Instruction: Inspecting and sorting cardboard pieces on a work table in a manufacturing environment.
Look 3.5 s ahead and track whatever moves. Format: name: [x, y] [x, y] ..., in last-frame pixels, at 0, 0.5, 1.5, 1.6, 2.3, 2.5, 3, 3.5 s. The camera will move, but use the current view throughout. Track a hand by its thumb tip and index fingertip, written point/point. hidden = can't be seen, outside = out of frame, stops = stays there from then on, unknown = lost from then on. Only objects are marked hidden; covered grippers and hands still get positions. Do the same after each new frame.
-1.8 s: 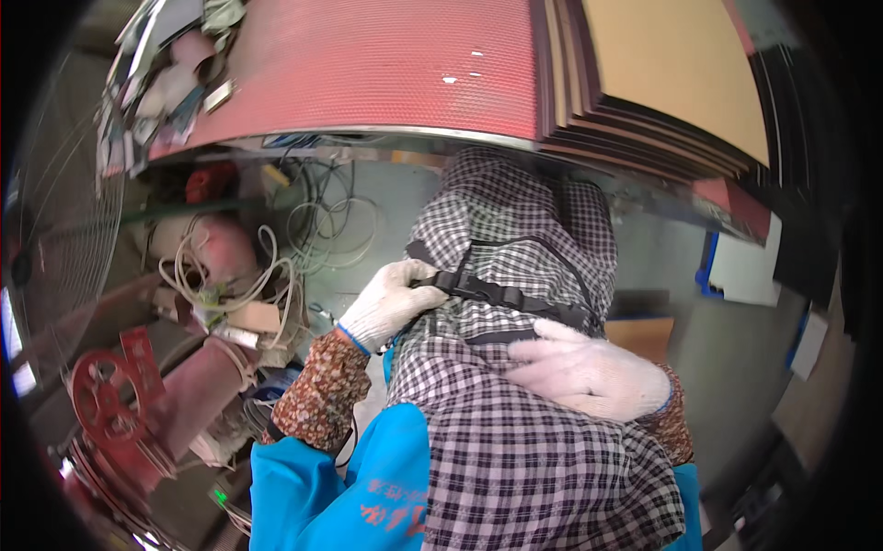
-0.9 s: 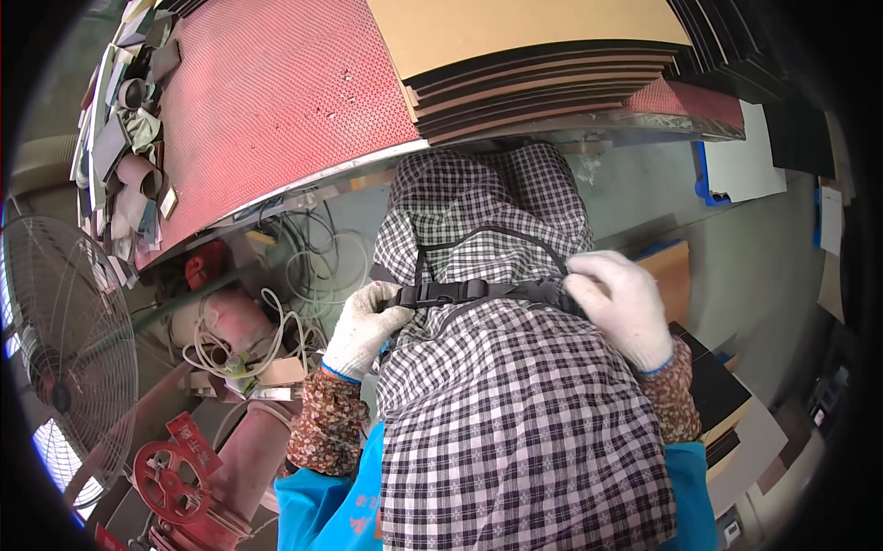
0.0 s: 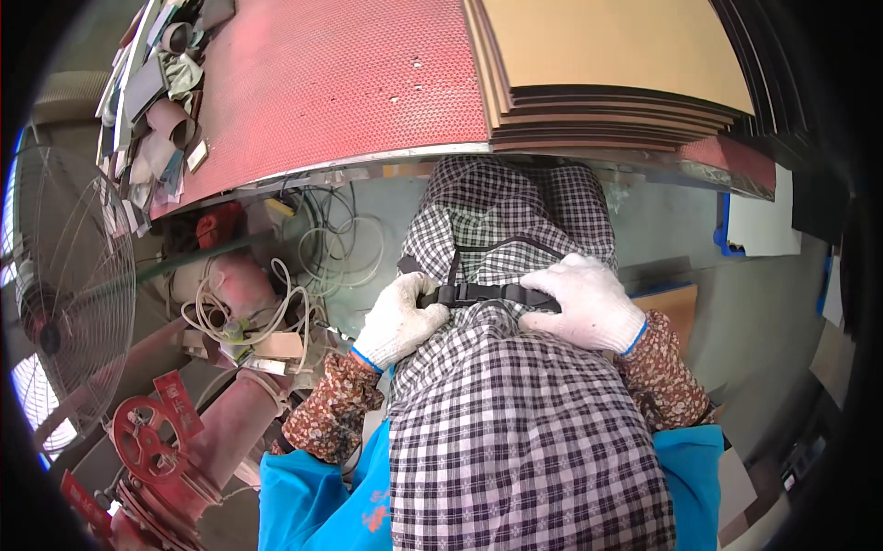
left hand: [440, 309]/[428, 298] [457, 306]/[480, 264] [518, 311]/[508, 280] [520, 312]/[510, 279] [545, 296]/[542, 278] [544, 298]/[546, 281] [542, 305]/[541, 279] [531, 304]/[536, 277]
right hand: [528, 318]/[533, 284] [522, 390]/[532, 382] [550, 309]/[547, 294] [548, 313]/[542, 299] [555, 299]/[559, 305] [553, 301]/[559, 312] [558, 298]/[550, 284] [556, 294]/[556, 289]

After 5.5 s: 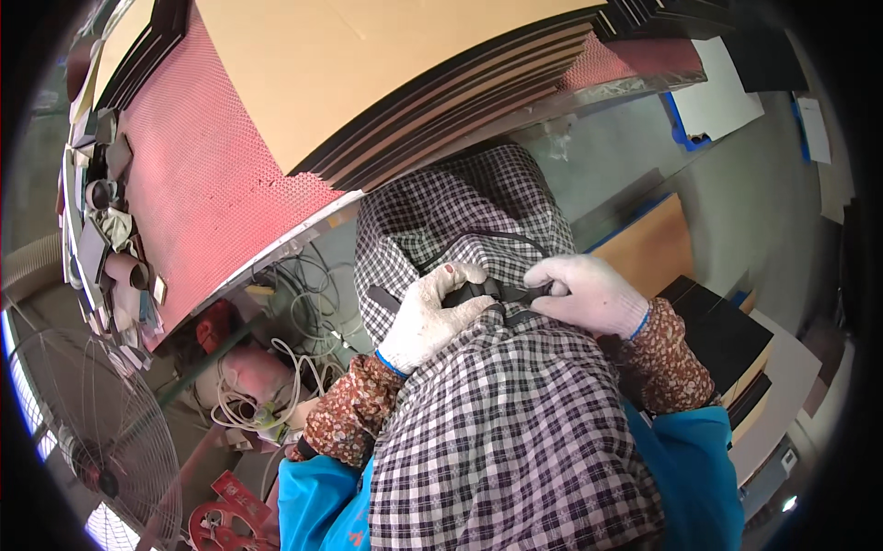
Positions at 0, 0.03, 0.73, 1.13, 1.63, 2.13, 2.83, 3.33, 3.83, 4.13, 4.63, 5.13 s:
left hand: [486, 304]/[481, 283] [485, 303]/[481, 281] [494, 300]/[495, 274] [491, 301]/[489, 277] [491, 303]/[487, 279] [501, 314]/[502, 284] [494, 313]/[490, 284] [493, 314]/[490, 292] [504, 314]/[502, 289] [505, 315]/[505, 288] [505, 307]/[501, 284] [494, 313]/[498, 287]
right hand: [538, 303]/[534, 285] [538, 305]/[534, 287] [511, 296]/[509, 281] [501, 292]/[495, 278] [495, 291]/[511, 291] [505, 292]/[513, 293] [499, 296]/[496, 286] [502, 300]/[493, 283] [494, 283]/[494, 277] [494, 276]/[489, 270] [492, 259]/[493, 258] [504, 299]/[484, 281]

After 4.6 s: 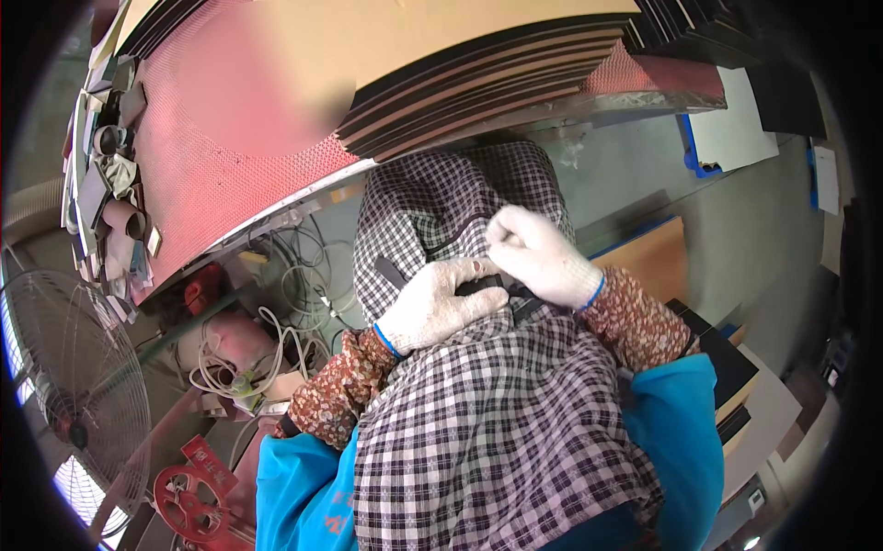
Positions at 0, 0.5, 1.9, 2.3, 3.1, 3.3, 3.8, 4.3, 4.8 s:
left hand: [504, 299]/[501, 277] [492, 305]/[497, 279] [498, 298]/[494, 292] [500, 288]/[497, 280] [489, 280]/[488, 283] [487, 281]/[487, 285] [483, 278]/[485, 276] [486, 284]/[482, 291] [486, 282]/[485, 289]
right hand: [495, 251]/[496, 250] [503, 292]/[485, 272] [501, 285]/[480, 256] [489, 267]/[480, 263] [530, 323]/[516, 300] [547, 359]/[530, 351] [525, 298]/[526, 305] [568, 298]/[566, 308] [582, 294]/[575, 301]

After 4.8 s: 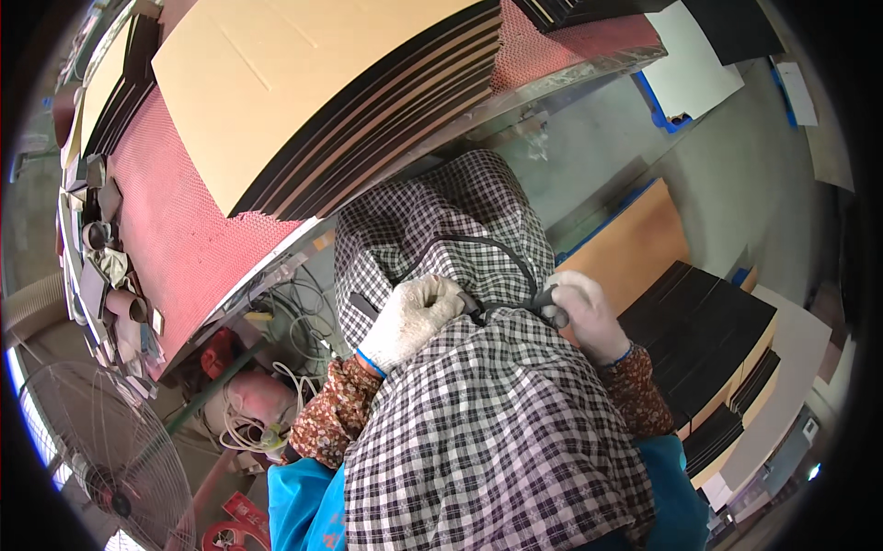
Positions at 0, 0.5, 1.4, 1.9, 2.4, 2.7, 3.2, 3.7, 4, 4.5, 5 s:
bunch of tan boards with black edges: [290, 58] [290, 58] [290, 58] [290, 58] [290, 58] [290, 58] [290, 58] [290, 58] [290, 58] [262, 32] [184, 22]
left hand: [457, 299]/[459, 306] [455, 298]/[458, 302] [450, 297]/[451, 299] [253, 253]/[253, 240] [254, 204]/[245, 207] [249, 213]/[241, 213] [252, 199]/[247, 199] [251, 195]/[246, 197] [228, 140]/[240, 122] [241, 95]/[249, 84] [171, 77]/[214, 60]
right hand: [558, 287]/[553, 296] [528, 311]/[524, 308] [564, 313]/[560, 309] [587, 162]/[582, 150] [512, 49]/[514, 45] [510, 51]/[511, 47] [514, 37]/[515, 34] [500, 37]/[503, 42] outside/[504, 17] outside/[453, 5] outside

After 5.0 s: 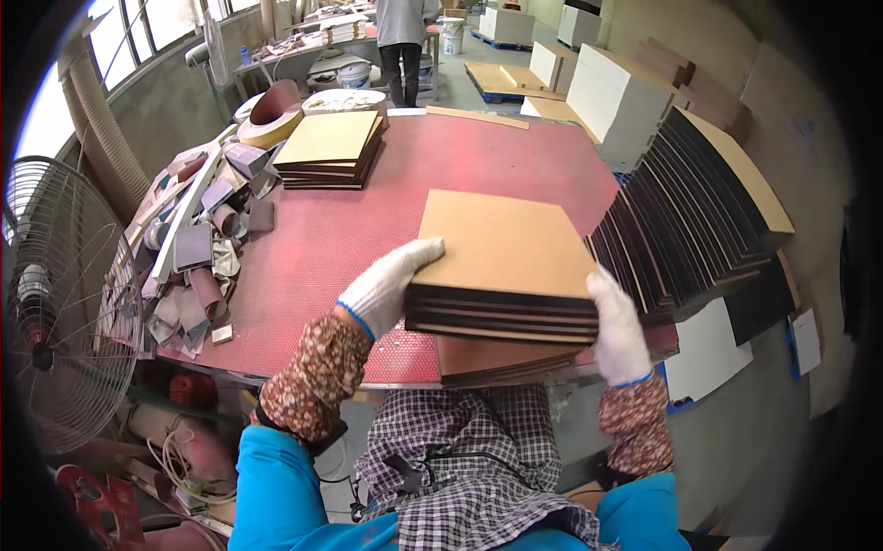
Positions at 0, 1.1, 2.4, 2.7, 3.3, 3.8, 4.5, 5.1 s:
bunch of tan boards with black edges: [501, 248] [484, 177] stops
small white folded sandpaper: [222, 333] [222, 333] hidden [571, 370] [554, 339] [536, 281] [552, 350] [527, 319]
left hand: [439, 241]/[454, 250] [356, 258]/[342, 250] [427, 364]/[432, 371] [430, 301]/[427, 291] [446, 261]/[424, 240] [442, 269]/[428, 242] stops
right hand: [595, 274]/[573, 258] [584, 254]/[577, 248] [431, 387]/[429, 378] [576, 368]/[563, 367] [548, 343]/[560, 345] [535, 287]/[539, 284] [551, 356]/[559, 352] [524, 325]/[531, 325]

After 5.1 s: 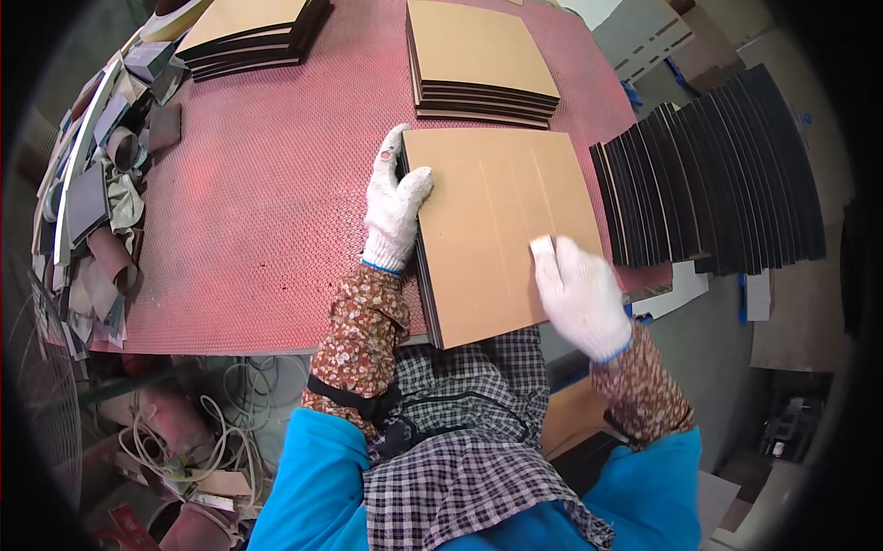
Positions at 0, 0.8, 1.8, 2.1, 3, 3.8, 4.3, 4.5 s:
small white folded sandpaper: [542, 249] [556, 310] [498, 171] [528, 289] [528, 274] [508, 198] [589, 246] [589, 243]
left hand: [425, 171]/[402, 128] [429, 167]/[410, 127] [436, 170]/[415, 130] [434, 169]/[414, 130] [436, 169]/[412, 127] [439, 169]/[416, 129] [443, 217]/[397, 173] [438, 272]/[406, 226]
right hand: [538, 257]/[542, 254] [552, 311]/[563, 316] [497, 171]/[507, 176] [528, 306]/[526, 279] [528, 280]/[531, 273] [510, 200]/[519, 211] [592, 251]/[598, 255] [590, 238]/[589, 248]

